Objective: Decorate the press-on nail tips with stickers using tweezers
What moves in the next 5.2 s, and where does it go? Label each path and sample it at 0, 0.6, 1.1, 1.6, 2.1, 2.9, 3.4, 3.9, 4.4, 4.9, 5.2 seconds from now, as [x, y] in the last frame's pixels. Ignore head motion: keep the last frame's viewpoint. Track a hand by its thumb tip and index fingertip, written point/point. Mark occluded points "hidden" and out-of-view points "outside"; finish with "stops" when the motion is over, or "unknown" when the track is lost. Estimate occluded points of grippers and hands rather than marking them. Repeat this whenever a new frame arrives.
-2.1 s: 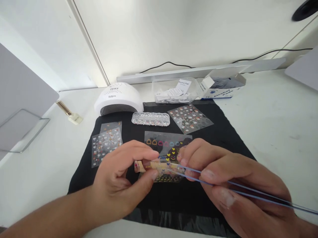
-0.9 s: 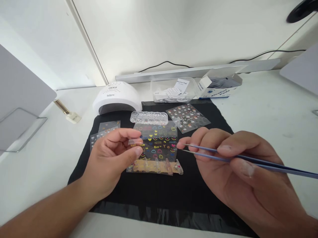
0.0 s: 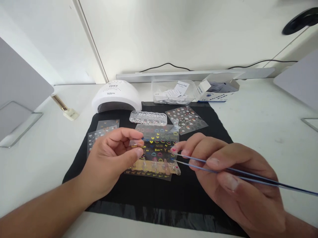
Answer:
blue tweezers: [251, 177] [252, 175] [260, 181] [253, 189] [239, 191] [239, 196] [236, 194] [236, 183] [210, 156] [204, 151] [198, 156]
clear sticker sheet with colorful smileys and hearts: [155, 151] [156, 155] [154, 152] [154, 151] [154, 154] [155, 151] [154, 152] [145, 141] [131, 130] stops
left hand: [144, 148]/[141, 136] [146, 151]/[144, 137] [143, 148]/[140, 138] [143, 150]/[142, 140] [148, 159]/[153, 147] [150, 163]/[152, 145] [151, 160]/[155, 146] [142, 148]/[141, 135] [130, 134]/[129, 121] stops
right hand: [223, 176]/[210, 170] [219, 171]/[209, 166] [223, 177]/[210, 172] [212, 179]/[202, 179] [195, 182]/[192, 184] [196, 186]/[192, 189] [193, 184]/[189, 186] [203, 174]/[196, 173] [197, 157]/[190, 152] [192, 153]/[185, 148] [179, 157]/[171, 158]

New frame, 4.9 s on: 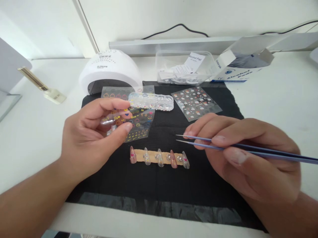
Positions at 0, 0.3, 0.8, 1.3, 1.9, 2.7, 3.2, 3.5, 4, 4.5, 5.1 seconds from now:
blue tweezers: [251, 150] [240, 158] [239, 158] hidden hidden hidden hidden hidden hidden hidden hidden
clear sticker sheet with colorful smileys and hearts: [131, 114] [130, 113] [132, 115] [148, 127] [170, 148] [176, 148] [184, 150] [193, 152] [188, 147] [189, 142] [189, 141]
left hand: [130, 124]/[129, 105] [128, 123]/[127, 103] [129, 123]/[130, 104] [145, 140]/[147, 122] [163, 163]/[179, 131] [162, 162]/[167, 146] [166, 166]/[168, 146] [159, 168]/[170, 142] [158, 155]/[163, 147] [161, 161]/[181, 154] [161, 164]/[183, 164]
right hand: [223, 150]/[215, 144] [200, 155]/[191, 157] [193, 153]/[186, 158] unknown

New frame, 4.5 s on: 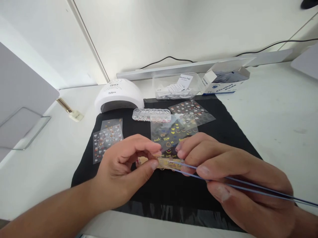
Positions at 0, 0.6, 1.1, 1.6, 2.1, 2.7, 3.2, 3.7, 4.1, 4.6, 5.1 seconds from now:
blue tweezers: [243, 185] [236, 186] [235, 186] [234, 186] [235, 184] [228, 184] [223, 187] [221, 188] [222, 189] [222, 192] [224, 192]
left hand: [157, 161]/[166, 150] [157, 163]/[168, 157] [156, 164]/[168, 161] [156, 164]/[168, 160] [157, 165]/[169, 161] [153, 156]/[163, 154] [156, 161]/[162, 161] [156, 163]/[164, 162] [158, 165]/[163, 164] [161, 167]/[166, 165] [161, 168]/[165, 166]
right hand: [199, 180]/[198, 183] [195, 178]/[190, 184] [196, 177]/[193, 186] [195, 178]/[191, 187] [194, 176]/[190, 184] [196, 178]/[193, 188] [191, 176]/[188, 186] [195, 179]/[192, 188] [196, 177]/[193, 185] [193, 180]/[189, 191] [196, 183]/[187, 192]

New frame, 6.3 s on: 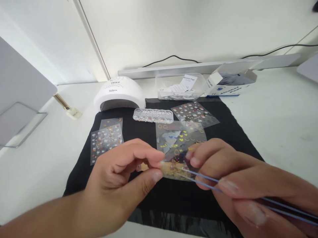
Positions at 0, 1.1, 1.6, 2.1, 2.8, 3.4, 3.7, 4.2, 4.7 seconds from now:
blue tweezers: [263, 201] hidden [262, 192] hidden [248, 204] [243, 207] hidden [246, 208] [244, 204]
clear sticker sheet with colorful smileys and hearts: [179, 149] [186, 156] [185, 151] [181, 154] stops
left hand: [159, 168]/[169, 162] [161, 170]/[161, 149] [158, 170]/[163, 175] [158, 176]/[180, 161] [165, 178]/[175, 177] [166, 177]/[172, 178] [166, 177]/[172, 178] [167, 178]/[172, 179] [166, 177]/[170, 175]
right hand: [232, 201]/[224, 198] [249, 183]/[237, 184] [244, 194]/[226, 188] [240, 196]/[222, 190] [222, 198]/[207, 204] [220, 202]/[202, 210] unknown

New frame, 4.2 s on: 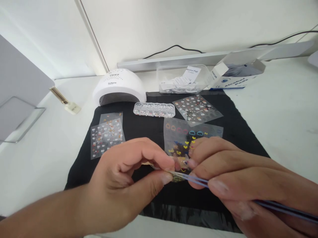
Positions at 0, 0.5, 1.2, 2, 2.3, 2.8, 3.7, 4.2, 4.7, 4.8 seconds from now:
blue tweezers: [258, 203] [257, 199] hidden [231, 134] [228, 135] [251, 145] [186, 123] [186, 124] [185, 122] [183, 122]
clear sticker sheet with colorful smileys and hearts: [184, 149] [182, 149] [145, 121] [135, 123] stops
tiny yellow sticker: hidden [170, 174] [187, 159] [174, 153] [172, 154] [166, 159] [151, 148] stops
left hand: [170, 172]/[176, 173] [169, 171]/[173, 169] [131, 125]/[126, 116] [142, 155]/[144, 142] [143, 167]/[143, 154] [151, 169]/[144, 154] [150, 168]/[149, 161] [147, 167]/[149, 156] [139, 164]/[140, 156] [138, 165]/[136, 156]

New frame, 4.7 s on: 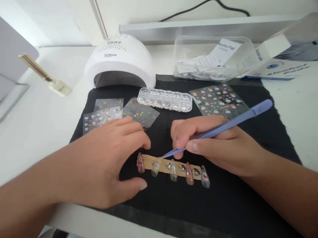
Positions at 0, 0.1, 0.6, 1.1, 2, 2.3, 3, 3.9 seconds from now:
blue tweezers: [221, 128] [219, 128] [212, 131] [187, 129] [173, 125] [173, 125] [173, 125] [175, 112]
tiny yellow sticker: [160, 159] [160, 158] [152, 161] [131, 168] [134, 165] [134, 164] hidden [137, 173]
left hand: [140, 170]/[142, 161] [139, 170]/[137, 159] [137, 163]/[132, 163] [124, 167]/[131, 155] [128, 166]/[136, 156] [128, 166]/[131, 157] [120, 184]/[103, 195] [116, 164]/[112, 165]
right hand: [177, 145]/[177, 151] [176, 144]/[177, 150] [181, 143]/[173, 147] [151, 149]/[148, 157] [149, 148]/[147, 154] [148, 148]/[146, 153] [148, 147]/[148, 153] [154, 146]/[152, 154]

